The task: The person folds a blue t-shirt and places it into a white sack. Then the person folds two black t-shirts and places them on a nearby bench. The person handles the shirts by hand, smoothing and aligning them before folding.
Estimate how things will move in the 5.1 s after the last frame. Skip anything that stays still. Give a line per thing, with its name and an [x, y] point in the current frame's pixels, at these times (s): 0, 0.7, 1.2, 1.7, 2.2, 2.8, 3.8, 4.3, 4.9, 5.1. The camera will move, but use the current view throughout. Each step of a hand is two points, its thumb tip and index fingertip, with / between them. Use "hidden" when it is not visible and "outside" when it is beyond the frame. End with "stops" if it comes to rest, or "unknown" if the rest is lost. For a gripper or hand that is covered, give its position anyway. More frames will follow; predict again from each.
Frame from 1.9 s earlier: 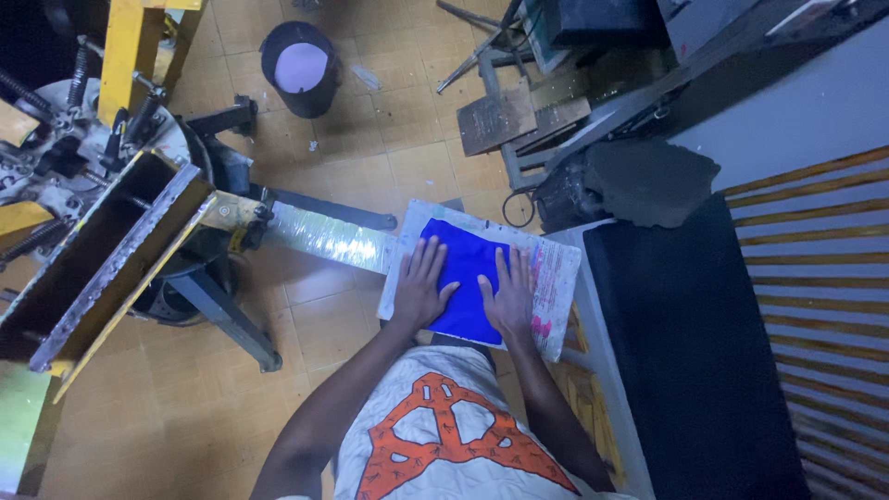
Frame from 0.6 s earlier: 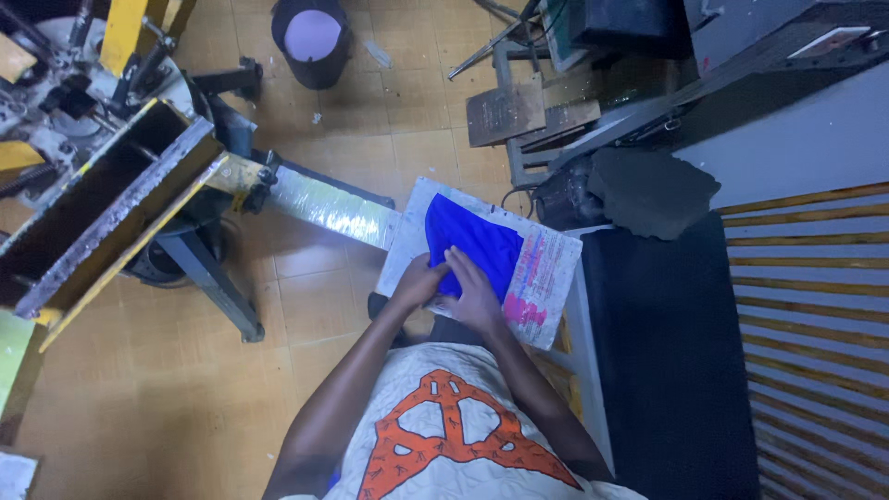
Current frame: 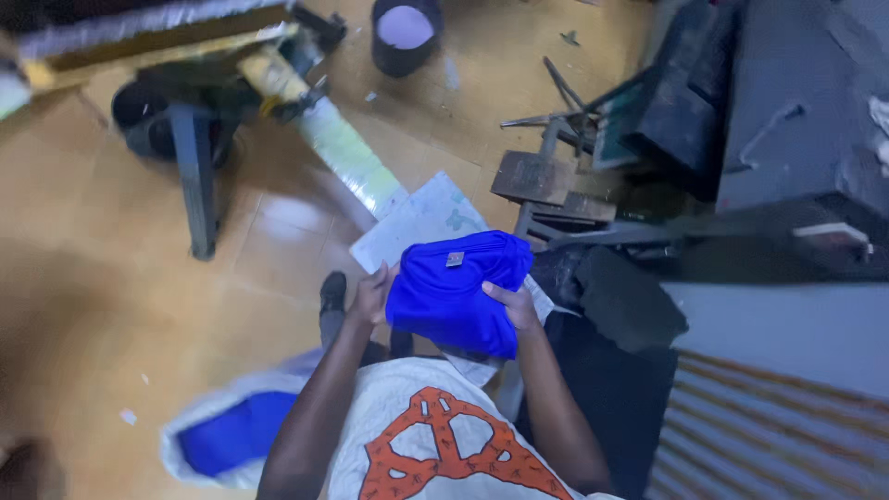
folded blue t-shirt: [460, 290] [418, 409] [379, 446] outside outside [316, 442] [318, 434] [310, 431] [297, 393] [297, 393]
white woven sack: [239, 428] [239, 428] [239, 428] [239, 428] [239, 428] [239, 428] [239, 428] [239, 428] [303, 417] [299, 408]
left hand: [393, 259]/[415, 253] [378, 375]/[399, 359] [357, 416]/[352, 382] [362, 477]/[348, 444] outside [331, 447]/[334, 425] [352, 445]/[348, 415] [327, 440]/[323, 416] [217, 433]/[185, 440] [194, 421]/[193, 427]
right hand: [477, 289]/[485, 265] [434, 352]/[427, 329] [412, 373]/[404, 346] [386, 424]/[388, 391] outside/[340, 484] [355, 447]/[364, 426] [365, 407]/[368, 404] [342, 420]/[352, 394] [378, 414]/[397, 399] [390, 399]/[397, 400]

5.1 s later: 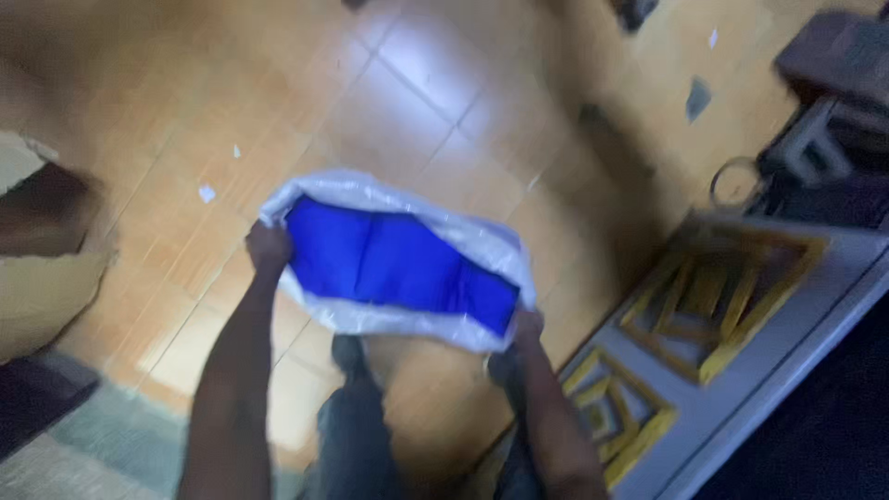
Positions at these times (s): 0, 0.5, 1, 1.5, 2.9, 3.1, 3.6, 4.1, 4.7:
white woven sack: [399, 260] [394, 198] [406, 178] [431, 161] stops
left hand: [278, 211]/[272, 220] [228, 178]/[230, 191] [260, 216]/[242, 219] [426, 326]/[424, 320] outside outside outside outside outside
right hand: [518, 297]/[523, 303] [546, 209]/[549, 203] [564, 186]/[565, 176] [510, 306]/[506, 294] outside outside outside outside outside

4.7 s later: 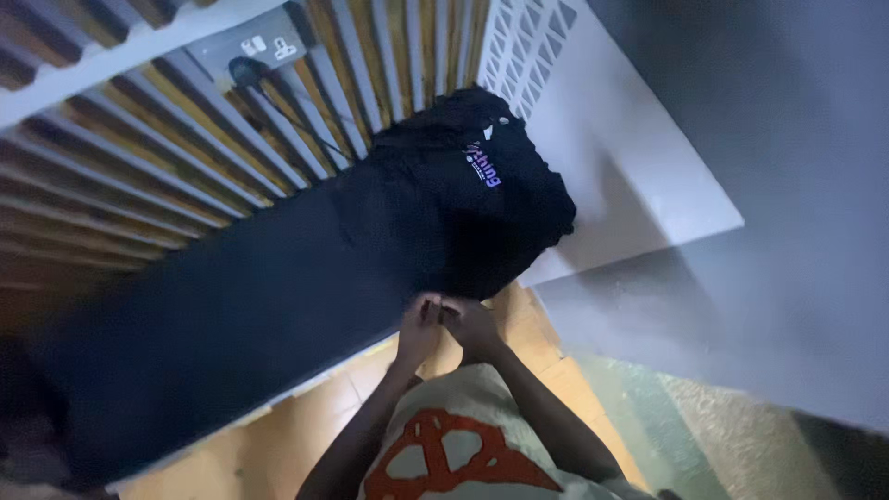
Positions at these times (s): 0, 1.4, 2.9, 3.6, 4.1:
black printed t-shirt: [469, 192] [464, 204] [425, 258] [467, 288] [375, 373]
left hand: [438, 298]/[443, 304] [428, 247]/[426, 250] [473, 290]/[473, 292] [460, 279]/[445, 273] [353, 445]/[350, 465]
right hand: [439, 311]/[433, 312] [504, 232]/[505, 220] [458, 222]/[456, 218] [460, 279]/[436, 273] [389, 300]/[367, 311]

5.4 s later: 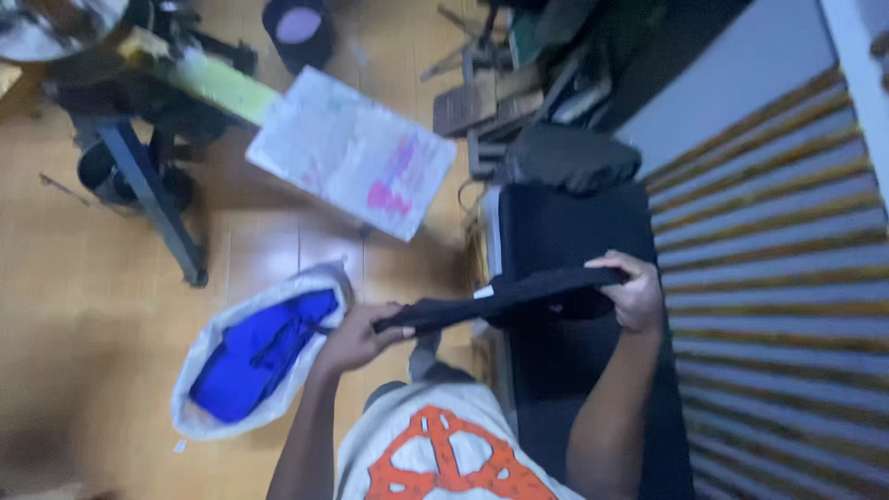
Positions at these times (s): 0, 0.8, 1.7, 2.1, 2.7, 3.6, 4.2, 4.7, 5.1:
black printed t-shirt: [507, 299] [427, 140] [364, 135] [369, 122] [373, 147] [347, 101] [340, 145] [330, 88] outside
left hand: [412, 327]/[413, 317] [339, 179]/[342, 194] [271, 120]/[281, 133] [276, 107]/[286, 127] [271, 128]/[284, 148] [236, 51]/[254, 80] [223, 93]/[234, 109] [224, 9]/[233, 33] outside
right hand: [589, 279]/[590, 267] [494, 39]/[486, 34] [416, 171]/[444, 161] [424, 156]/[452, 147] [461, 204]/[452, 218] [510, 103]/[512, 100] [449, 230]/[451, 237] [485, 117]/[496, 127] [564, 47]/[561, 46]

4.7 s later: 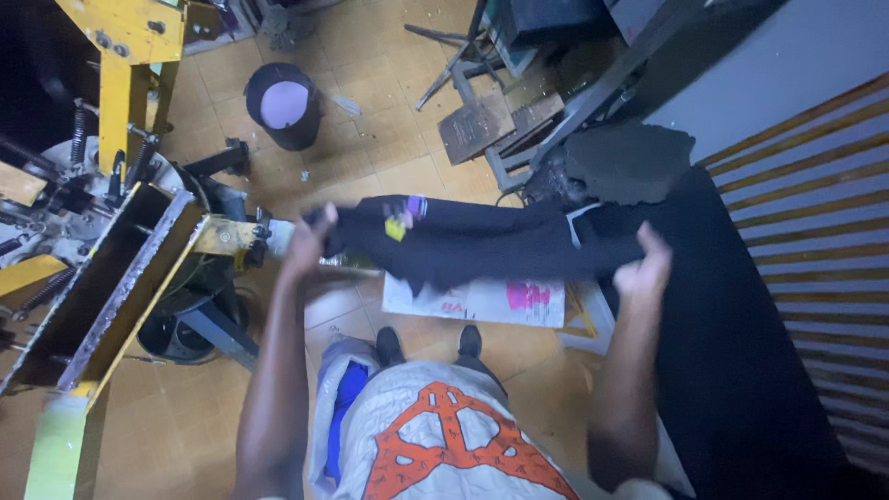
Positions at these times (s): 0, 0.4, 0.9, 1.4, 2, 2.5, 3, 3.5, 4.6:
black printed t-shirt: [465, 243] [489, 167] [455, 290] [452, 287] [448, 290] [441, 268] [451, 263] stops
left hand: [342, 209]/[338, 216] [282, 159]/[269, 138] [347, 320]/[335, 298] [360, 372]/[362, 369] [352, 398]/[351, 382] [327, 277]/[322, 289] [340, 285]/[329, 279] [316, 271]/[320, 285] [365, 256]/[331, 268]
right hand: [631, 221]/[639, 224] [782, 189]/[780, 190] [600, 338]/[597, 334] [602, 343]/[603, 333] [600, 364]/[595, 344] [600, 301]/[610, 308] [584, 302]/[584, 298] [602, 290]/[599, 292] [389, 286]/[399, 299]

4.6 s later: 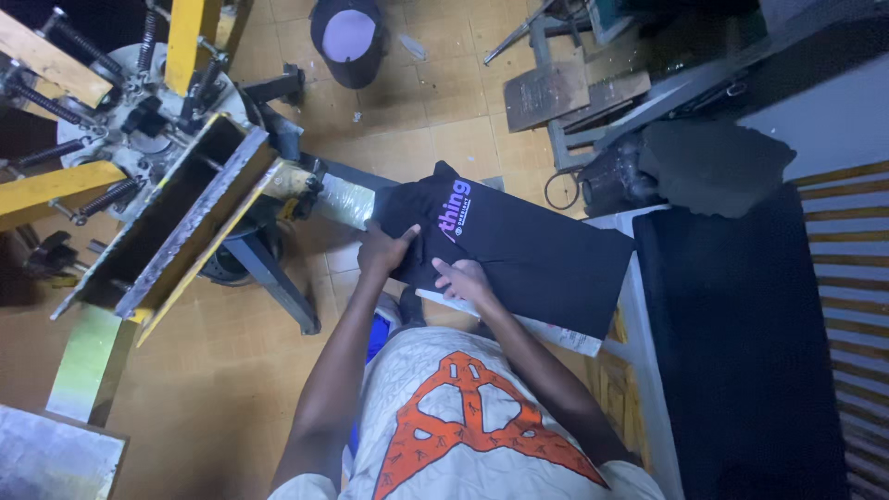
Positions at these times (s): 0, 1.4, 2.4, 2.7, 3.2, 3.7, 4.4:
black printed t-shirt: [503, 253] [496, 246] [494, 247] [493, 251] [530, 239] [496, 265] [490, 267]
left hand: [418, 224]/[381, 228] [403, 244]/[411, 248] [394, 242]/[396, 238] [392, 241]/[394, 240] [385, 199]/[385, 206] [384, 273]/[379, 274] [368, 218]/[354, 217]
right hand: [437, 259]/[443, 272] [403, 283]/[415, 241] [624, 298]/[604, 298] [620, 302]/[604, 301] [720, 283]/[720, 278] [625, 341]/[626, 345] [629, 253]/[633, 256]

